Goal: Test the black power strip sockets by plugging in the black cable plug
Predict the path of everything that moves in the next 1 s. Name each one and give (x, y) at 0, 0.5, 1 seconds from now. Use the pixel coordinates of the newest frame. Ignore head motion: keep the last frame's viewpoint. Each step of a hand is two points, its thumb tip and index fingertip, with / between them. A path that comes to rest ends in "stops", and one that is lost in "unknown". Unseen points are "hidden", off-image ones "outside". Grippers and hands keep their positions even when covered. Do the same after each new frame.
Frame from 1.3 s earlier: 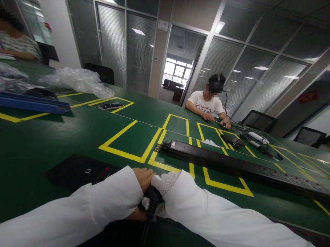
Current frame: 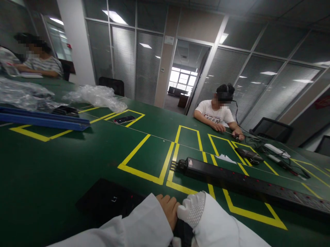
left hand: (175, 203)/(175, 210) (177, 208)/(184, 204) (174, 211)/(180, 205)
right hand: (184, 202)/(184, 212) (184, 204)/(185, 215) (178, 217)/(180, 207)

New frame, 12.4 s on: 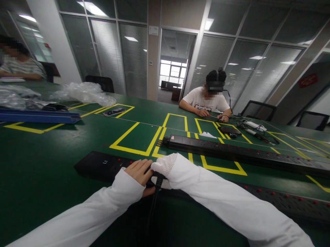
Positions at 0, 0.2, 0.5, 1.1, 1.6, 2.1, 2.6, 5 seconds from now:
black cable plug: hidden (159, 179) (158, 178) (159, 175) (178, 152) (172, 163) (172, 179) (155, 176)
long black power strip marked L1: (152, 178) (152, 179) (151, 179) (152, 179) (158, 177) (158, 177) (158, 177) (144, 177)

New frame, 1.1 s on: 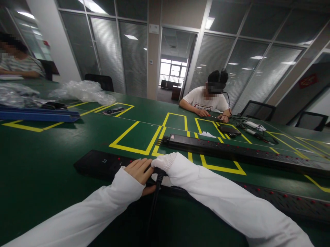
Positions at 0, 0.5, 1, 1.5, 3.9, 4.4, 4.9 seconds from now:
black cable plug: (160, 175) (179, 152) (172, 163) (172, 178) (156, 176) stops
long black power strip marked L1: (152, 178) (158, 177) (158, 176) (158, 176) (145, 177) stops
right hand: (154, 177)/(155, 166) (170, 150)/(173, 158) (167, 163)/(170, 165) (164, 178)/(167, 170) (153, 181)/(151, 171) (152, 178)/(151, 170) (150, 179)/(151, 169)

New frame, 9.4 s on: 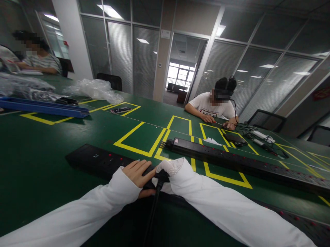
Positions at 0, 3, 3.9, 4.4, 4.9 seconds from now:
long black power strip marked L1: (146, 180) (133, 174) stops

